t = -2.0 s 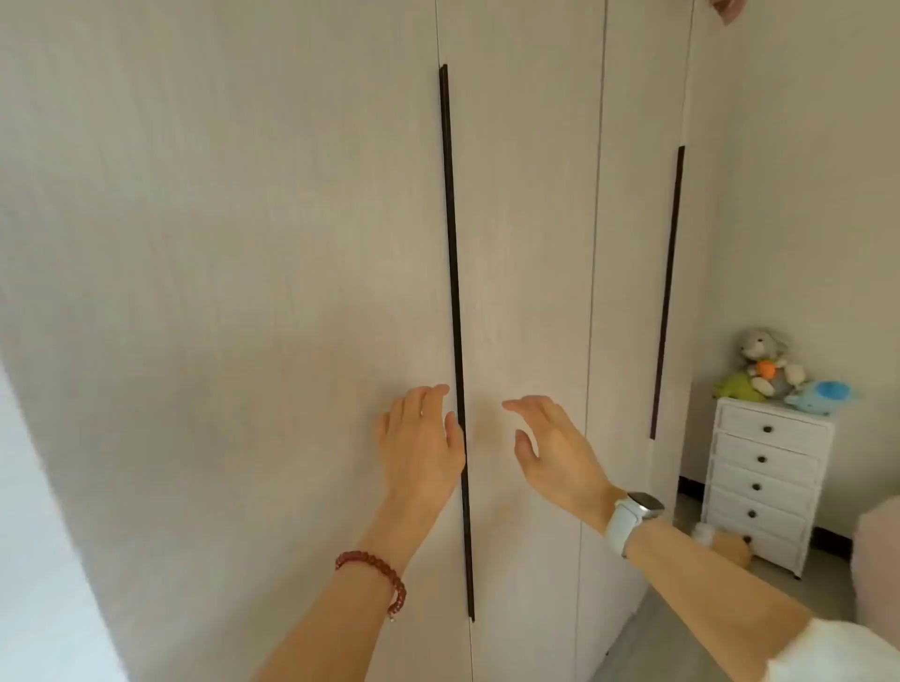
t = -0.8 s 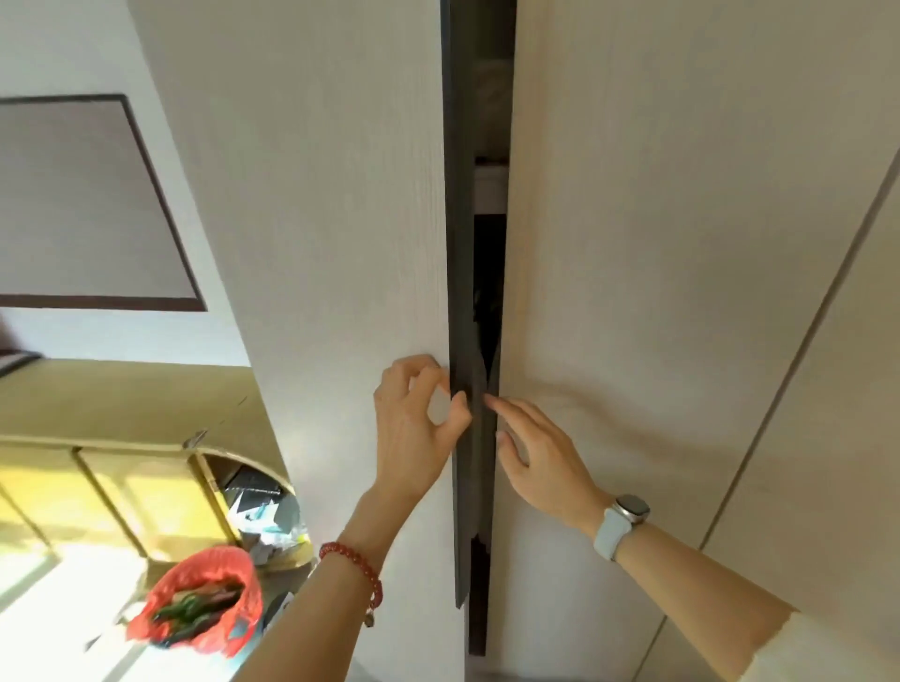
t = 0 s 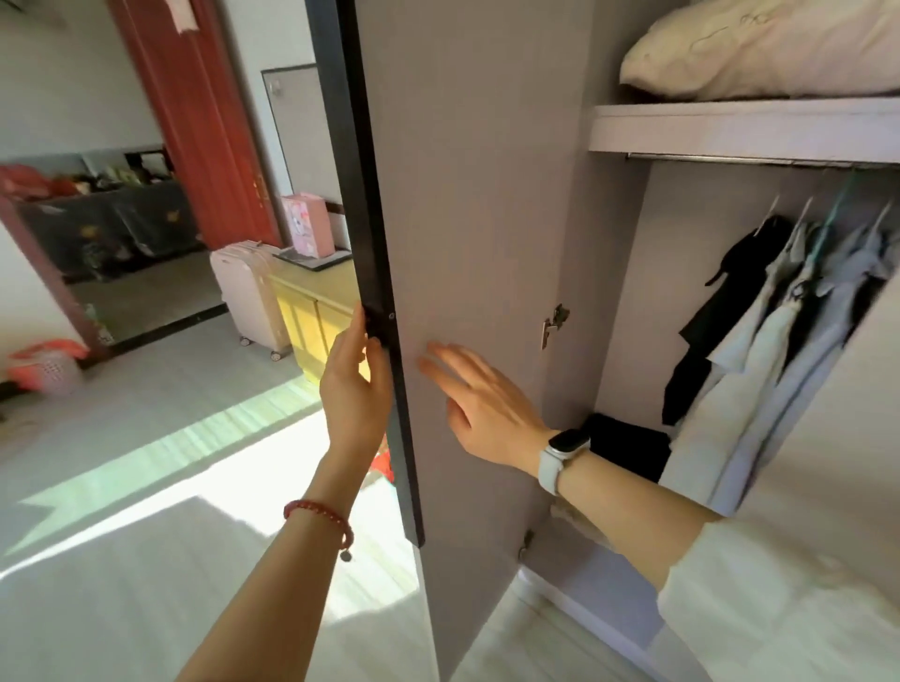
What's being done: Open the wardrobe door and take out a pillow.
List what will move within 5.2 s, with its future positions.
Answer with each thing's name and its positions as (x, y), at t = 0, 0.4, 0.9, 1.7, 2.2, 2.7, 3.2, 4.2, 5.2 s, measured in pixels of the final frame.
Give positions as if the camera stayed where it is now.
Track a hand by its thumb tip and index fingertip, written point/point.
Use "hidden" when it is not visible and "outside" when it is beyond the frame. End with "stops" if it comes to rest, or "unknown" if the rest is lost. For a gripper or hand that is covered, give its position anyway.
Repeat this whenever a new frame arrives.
first wardrobe door with long black handle: (471, 309) (468, 280) stops
plain wardrobe door without handle: (837, 450) (837, 450) (837, 450) outside hidden hidden hidden hidden hidden
white and pink Hello Kitty pillow: (787, 49) (787, 49) (787, 49) (787, 49) (787, 49) (787, 49) (787, 49) outside outside
left hand: (371, 341)/(358, 297) (502, 400)/(505, 366) (861, 297)/(862, 237) outside unknown
right hand: (449, 398)/(420, 354) (566, 402)/(545, 382) outside outside unknown

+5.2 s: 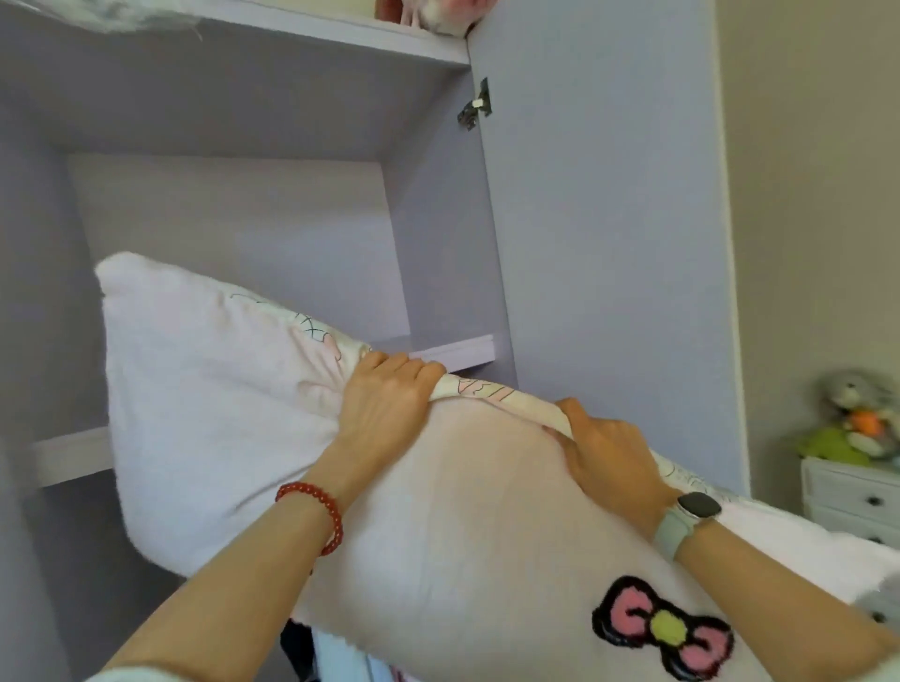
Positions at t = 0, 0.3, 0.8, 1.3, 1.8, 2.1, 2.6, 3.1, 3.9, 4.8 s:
first wardrobe door with long black handle: outside outside outside outside outside outside outside outside outside (263, 529)
plain wardrobe door without handle: (612, 253) (612, 253) (615, 407) (563, 465) (459, 472) (458, 486) stops
white and pink Hello Kitty pillow: (450, 513) outside outside outside outside outside outside outside outside outside
left hand: (405, 385)/(423, 384) (486, 553)/(501, 543) (549, 647)/(557, 629) outside outside outside outside outside outside (380, 628)/(390, 584)
right hand: (560, 430)/(554, 413) (637, 530)/(629, 515) (700, 518)/(746, 480) (574, 616)/(576, 546) (413, 587)/(392, 537) outside outside outside outside outside

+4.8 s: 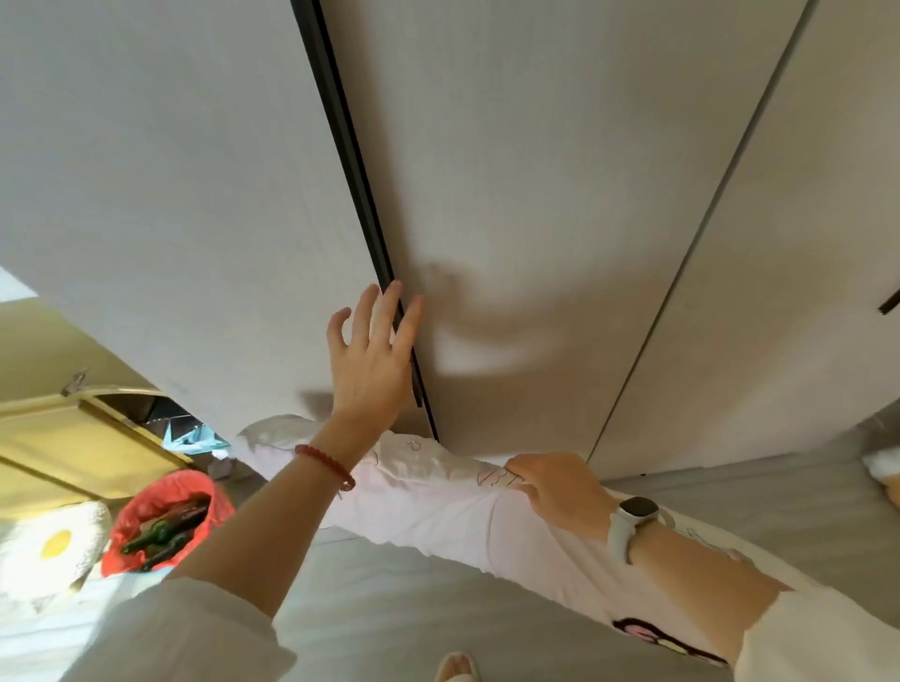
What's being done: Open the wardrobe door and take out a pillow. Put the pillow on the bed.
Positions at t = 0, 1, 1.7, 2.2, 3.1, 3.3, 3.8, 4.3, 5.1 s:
first wardrobe door with long black handle: (190, 183) (196, 180) (251, 345) (251, 345) hidden hidden hidden hidden hidden
white and pink Hello Kitty pillow: (499, 527) (483, 495) (317, 647) outside hidden hidden hidden hidden hidden
left hand: (382, 347)/(404, 303) (382, 298)/(406, 242) (274, 632)/(267, 615) outside unknown
right hand: (517, 471)/(515, 479) (501, 445)/(491, 443) (346, 594)/(317, 604) outside unknown

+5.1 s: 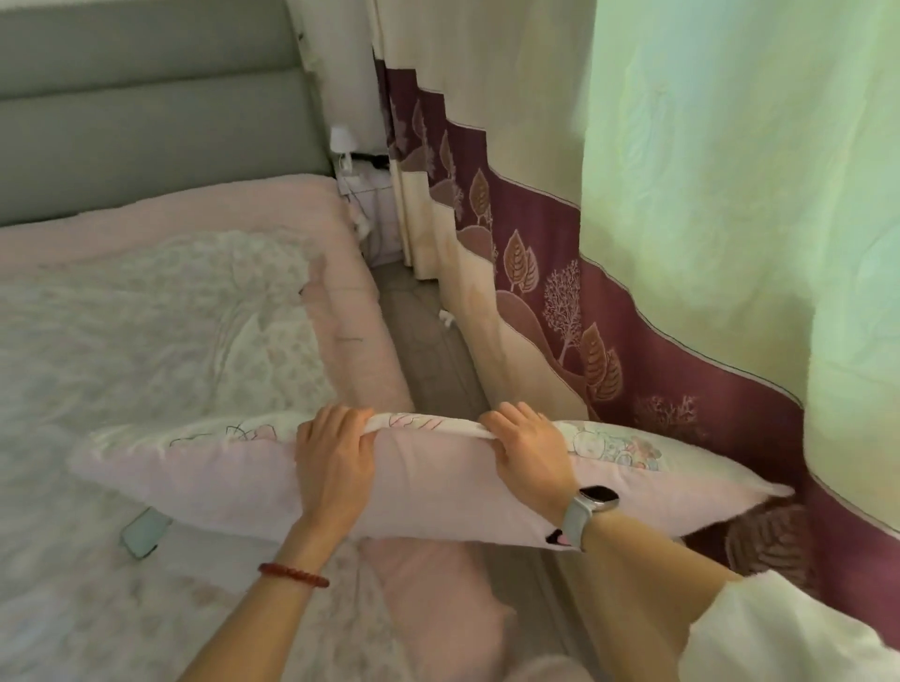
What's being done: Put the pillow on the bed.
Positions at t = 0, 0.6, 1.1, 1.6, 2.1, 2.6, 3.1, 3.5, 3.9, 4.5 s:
white and pink Hello Kitty pillow: (429, 478) (413, 312) (343, 156) (309, 90) (255, 74) (216, 95) (216, 149) (204, 139) (213, 153) (212, 145)
left hand: (367, 427)/(371, 422) (365, 293)/(368, 301) (302, 150)/(303, 158) (271, 100)/(272, 105) (212, 76)/(213, 75) (191, 139)/(181, 139) (209, 188)/(205, 208) (196, 178)/(188, 189) (204, 195)/(194, 212) (229, 176)/(216, 198)
right hand: (496, 433)/(483, 425) (448, 290)/(440, 290) (362, 155)/(360, 157) (321, 97)/(317, 96) (258, 67)/(255, 69) (231, 124)/(227, 131) (228, 158)/(226, 156) (215, 157)/(219, 158) (222, 167)/(221, 169) (242, 159)/(245, 160)

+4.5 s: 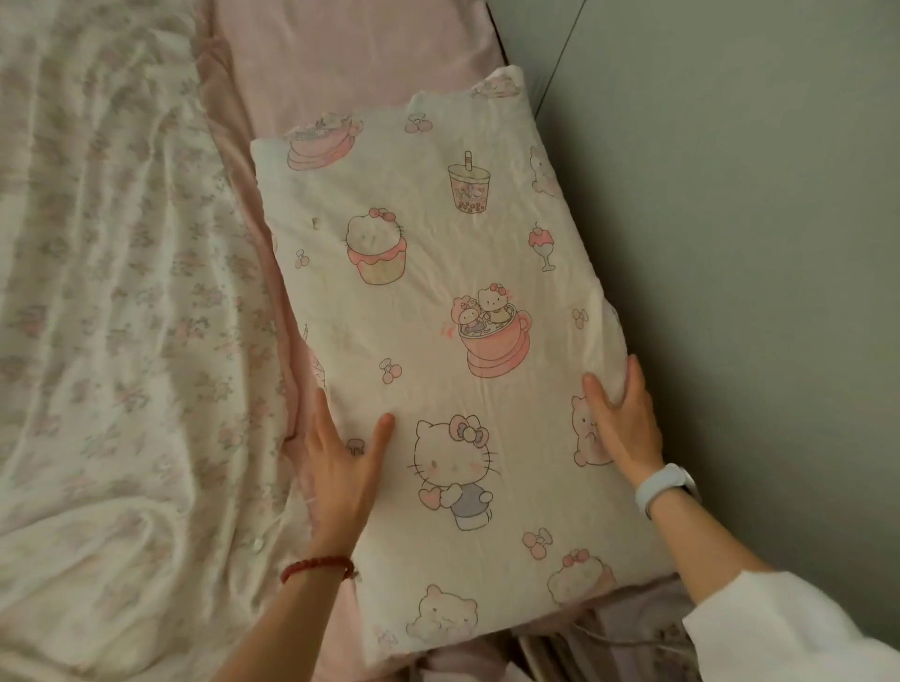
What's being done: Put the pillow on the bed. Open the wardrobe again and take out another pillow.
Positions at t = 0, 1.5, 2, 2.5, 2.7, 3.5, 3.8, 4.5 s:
white and pink Hello Kitty pillow: (450, 366) (500, 138) stops
left hand: (390, 414)/(318, 385) outside outside outside unknown
right hand: (583, 375)/(624, 354) outside outside outside outside unknown

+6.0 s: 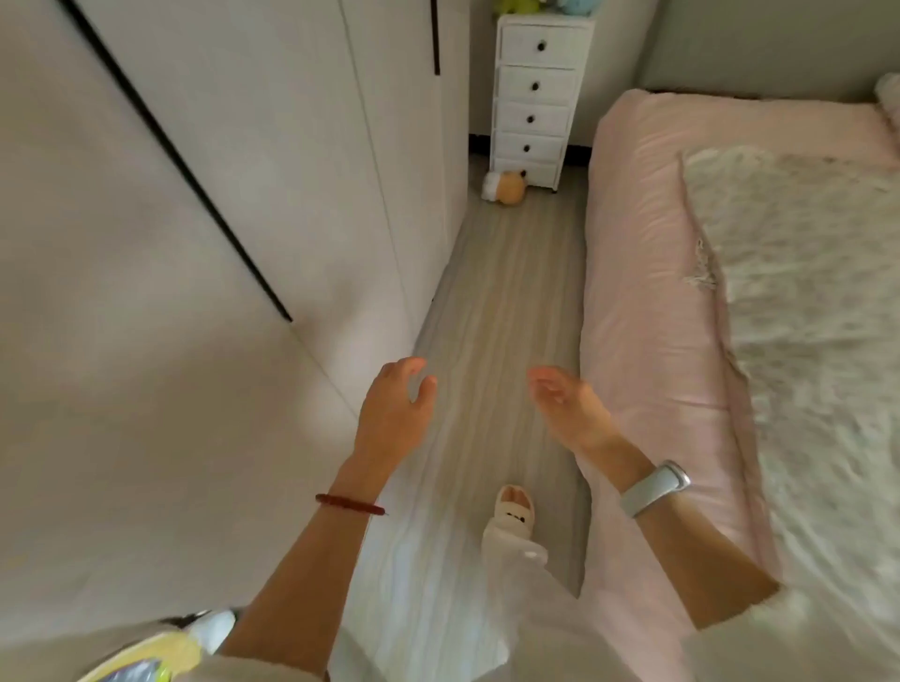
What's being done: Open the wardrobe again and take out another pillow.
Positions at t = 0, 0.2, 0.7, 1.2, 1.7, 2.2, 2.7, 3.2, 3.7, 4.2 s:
second wardrobe door with long black handle: (405, 127) (405, 127) (405, 127) (405, 127) outside outside outside outside outside outside
left hand: (429, 375)/(424, 359) (494, 244)/(489, 234) outside outside outside outside outside outside outside outside
right hand: (533, 384)/(522, 374) (576, 265)/(566, 261) outside outside outside outside outside outside outside outside

